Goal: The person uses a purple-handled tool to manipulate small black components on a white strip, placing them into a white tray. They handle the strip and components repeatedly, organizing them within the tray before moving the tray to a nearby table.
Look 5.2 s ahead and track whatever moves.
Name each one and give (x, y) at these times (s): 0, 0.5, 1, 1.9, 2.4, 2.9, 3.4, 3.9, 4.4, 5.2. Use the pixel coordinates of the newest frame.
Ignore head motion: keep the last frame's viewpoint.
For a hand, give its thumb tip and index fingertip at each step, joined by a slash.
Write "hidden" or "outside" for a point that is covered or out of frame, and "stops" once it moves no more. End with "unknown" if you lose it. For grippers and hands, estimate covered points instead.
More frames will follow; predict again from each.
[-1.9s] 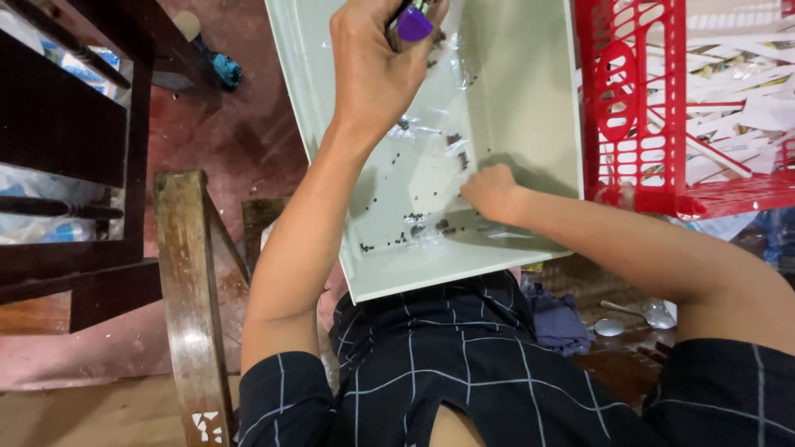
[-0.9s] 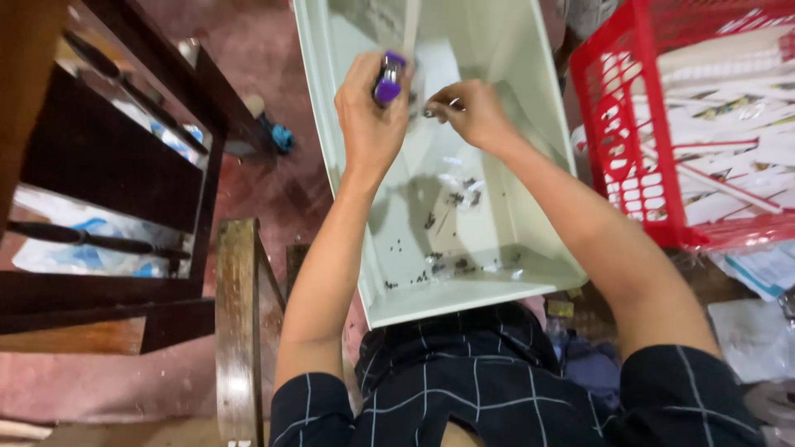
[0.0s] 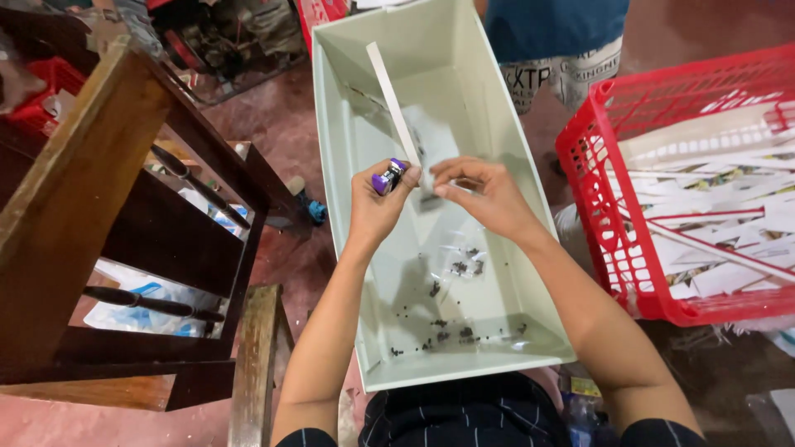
purple stapler: (389, 176) (390, 179) (390, 181) (391, 180) (404, 176) (416, 192) (415, 196) (358, 174) (346, 179) (381, 177)
white card strip with stapled packets: (402, 130) (405, 144) (410, 143) (417, 140) (422, 138) (446, 182) (416, 176) (388, 189) (375, 175) (402, 179)
small clear packet of black bits: (430, 181) (429, 190) (424, 190) (425, 189) (440, 177) (447, 183) (427, 192) hidden hidden hidden
small clear packet of black bits: (435, 288) (435, 288) (435, 288) (435, 288) (435, 288) (435, 288) (435, 288) (435, 288) (435, 213) (448, 177)
left hand: (420, 167)/(415, 175) (426, 171)/(419, 177) (418, 173)/(417, 179) (426, 175)/(418, 170) (431, 190)/(412, 152) (439, 205)/(432, 182) (432, 202)/(427, 186) (386, 165)/(366, 186) (373, 174)/(365, 176) (406, 175)/(397, 190)
right hand: (434, 192)/(434, 181) (424, 208)/(426, 185) (429, 205)/(433, 185) (431, 190)/(432, 183) (444, 181)/(445, 171) (438, 194)/(439, 185) (431, 201)/(432, 180) (449, 276)/(440, 248) (441, 209)/(443, 193) (451, 172)/(454, 164)

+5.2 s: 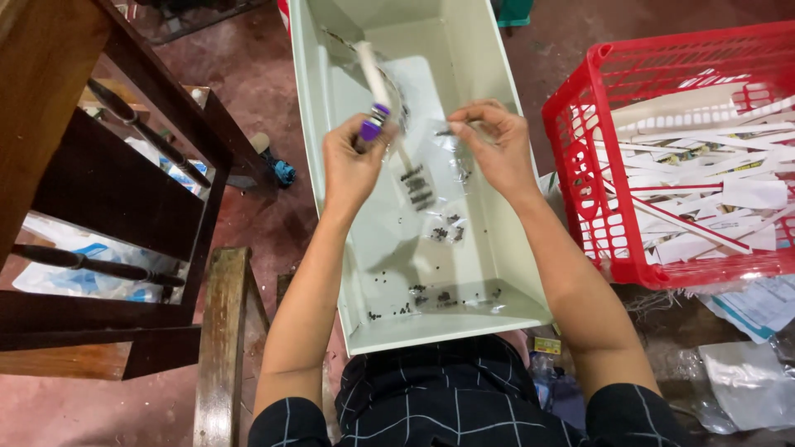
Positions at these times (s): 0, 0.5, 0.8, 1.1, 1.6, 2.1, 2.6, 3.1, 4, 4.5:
purple stapler: (371, 127) (367, 126) (381, 133) (381, 135) (388, 138) (388, 138) (406, 134) (413, 149) (364, 127) (363, 126)
white card strip with stapled packets: (394, 130) (391, 120) (400, 122) (401, 116) (401, 119) (401, 118) (423, 107) (413, 127) (391, 134) (386, 130)
small clear packet of black bits: (443, 130) (415, 168) (422, 172) (422, 157) (426, 159) (425, 160) (445, 144) (452, 143) hidden hidden
small clear packet of black bits: (458, 233) (458, 233) (458, 233) (458, 233) (458, 233) (458, 233) (458, 233) (458, 233) (458, 233) (443, 225)
left hand: (399, 127)/(388, 142) (393, 123)/(388, 139) (418, 147)/(400, 150) (406, 138)/(393, 152) (413, 140)/(396, 156) (415, 141)/(397, 155) (418, 148)/(413, 113) (421, 158)/(419, 139) (383, 122)/(371, 119) (376, 131)/(370, 118)
right hand: (446, 125)/(450, 117) (414, 167)/(414, 159) (420, 157)/(421, 144) (413, 180)/(414, 149) (416, 170)/(417, 152) (420, 161)/(419, 153) (433, 145)/(434, 136) (425, 164)/(430, 131) (463, 226)/(436, 230) (453, 222)/(447, 235)

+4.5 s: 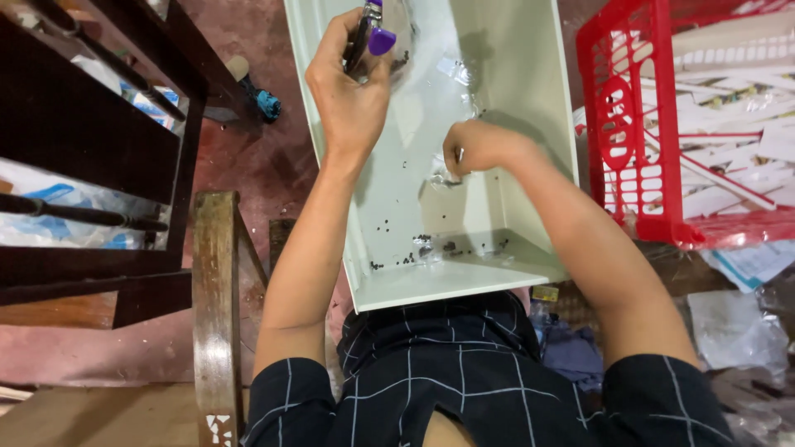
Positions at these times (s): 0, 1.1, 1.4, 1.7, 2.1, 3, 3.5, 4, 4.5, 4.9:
purple stapler: (370, 37) (377, 43) (388, 51) (393, 54) (394, 58) (392, 58) (415, 52) (430, 76) (430, 75) (433, 82)
white card strip with stapled packets: (399, 43) (399, 34) (418, 45) (419, 43) (421, 47) (432, 56) (444, 39) (451, 54) (464, 43) (443, 63)
small clear packet of black bits: (452, 166) (464, 67) (442, 84) (442, 80) (440, 87) (442, 82) (462, 75) (478, 75) (481, 69) (482, 82)
left hand: (385, 46)/(379, 26) (394, 44)/(390, 60) (424, 51)/(410, 69) (424, 54)/(410, 76) (424, 54)/(410, 69) (426, 52)/(414, 72) (435, 71)/(413, 15) (444, 97)/(436, 55) (447, 96)/(440, 57) (448, 101)/(442, 69)
right hand: (464, 164)/(455, 178) (465, 56)/(471, 46) (438, 75)/(442, 58) (424, 103)/(428, 71) (424, 103)/(428, 76) (435, 79)/(434, 71) (457, 73)/(452, 72) (460, 78)/(454, 71) (468, 68)/(463, 64) (456, 87)/(451, 75)

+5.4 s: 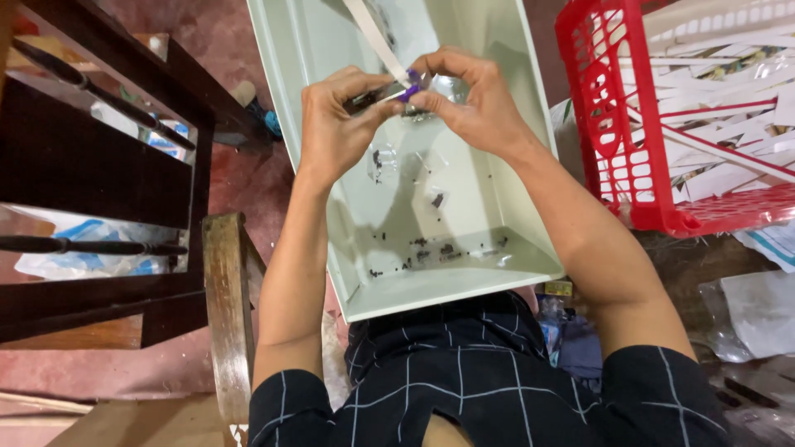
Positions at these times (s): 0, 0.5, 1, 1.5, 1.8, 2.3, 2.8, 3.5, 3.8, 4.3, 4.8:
purple stapler: (390, 93) (330, 61) (292, 73) (311, 64) (343, 59) (326, 63) (334, 69) (338, 74) (320, 69) (340, 59) (373, 76)
white card strip with stapled packets: (400, 72) (373, 90) (326, 84) (327, 30) (376, 58) (343, 43) (357, 51) (357, 40) (376, 45) (393, 35) (384, 52)
small clear packet of black bits: (381, 159) (381, 159) (410, 92) (448, 3) (394, 46) (400, 47) (387, 81) (386, 87) (389, 77) (399, 60) (423, 69)
left hand: (406, 103)/(400, 82) (361, 61)/(344, 64) (311, 56)/(301, 62) (343, 50)/(321, 92) (389, 60)/(374, 72) (348, 50)/(346, 72) (374, 63)/(355, 89) (370, 60)/(361, 80) (359, 53)/(357, 64) (364, 62)/(328, 22) (396, 91)/(378, 56)
right hand: (408, 96)/(411, 79) (399, 148)/(391, 91) (369, 149)/(386, 153) outside (390, 48)/(387, 29) (406, 22)/(408, 21) (381, 59)/(385, 47) (384, 86)/(388, 77) (386, 73)/(389, 67) (393, 58)/(397, 48) (396, 75)/(399, 60)

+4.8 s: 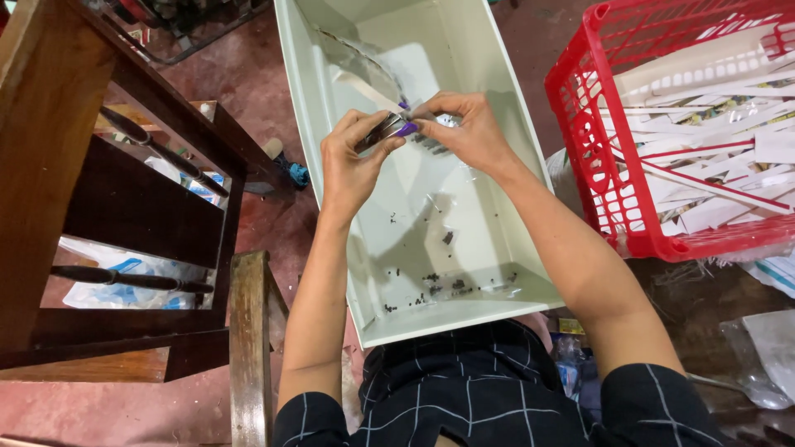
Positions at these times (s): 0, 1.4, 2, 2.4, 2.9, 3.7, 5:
purple stapler: (388, 128) (344, 128) (340, 128) (346, 122) (364, 128) (346, 123) (370, 112)
white card strip with stapled packets: (396, 109) (385, 149) (367, 145) (369, 115) (382, 126) (385, 134) (411, 118)
small clear packet of black bits: (447, 237) (447, 237) (429, 185) (411, 137) (408, 121) (394, 134) (409, 118)
left hand: (406, 139)/(392, 113) (364, 117)/(354, 121) (350, 115)/(344, 127) (371, 125)/(361, 116) (395, 128)/(382, 133) (383, 124)/(370, 130) (377, 124)/(363, 87)
right hand: (407, 127)/(409, 115) (438, 205)/(438, 170) (440, 237)/(431, 233) (413, 131)/(419, 135) (415, 111)/(414, 103) (389, 151)/(391, 108) (410, 120)/(411, 117)

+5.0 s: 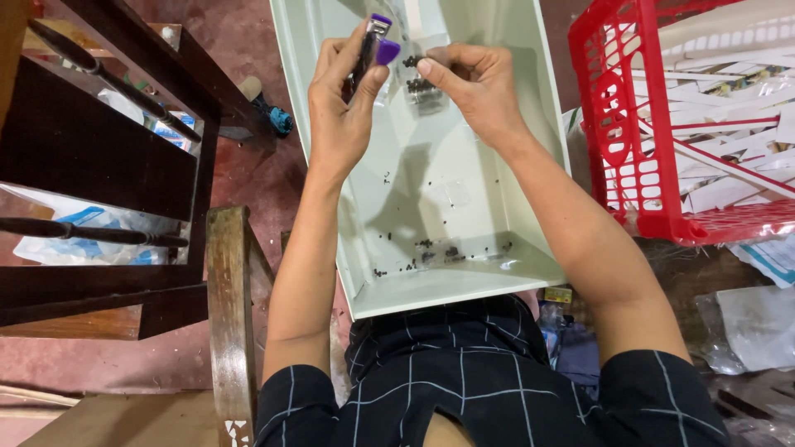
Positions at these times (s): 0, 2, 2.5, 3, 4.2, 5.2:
purple stapler: (374, 51) hidden (354, 72) (357, 78) (367, 88) (359, 86)
white card strip with stapled packets: (420, 62) hidden (385, 56) (388, 73) (407, 106) (438, 53)
small clear packet of black bits: (427, 255) (418, 241) (417, 86) (408, 70) (414, 113) (439, 78)
right hand: (419, 65)/(420, 62) (432, 245)/(433, 253) (448, 82)/(448, 57) (431, 60)/(432, 51) (414, 134)/(418, 101) (437, 78)/(442, 76)

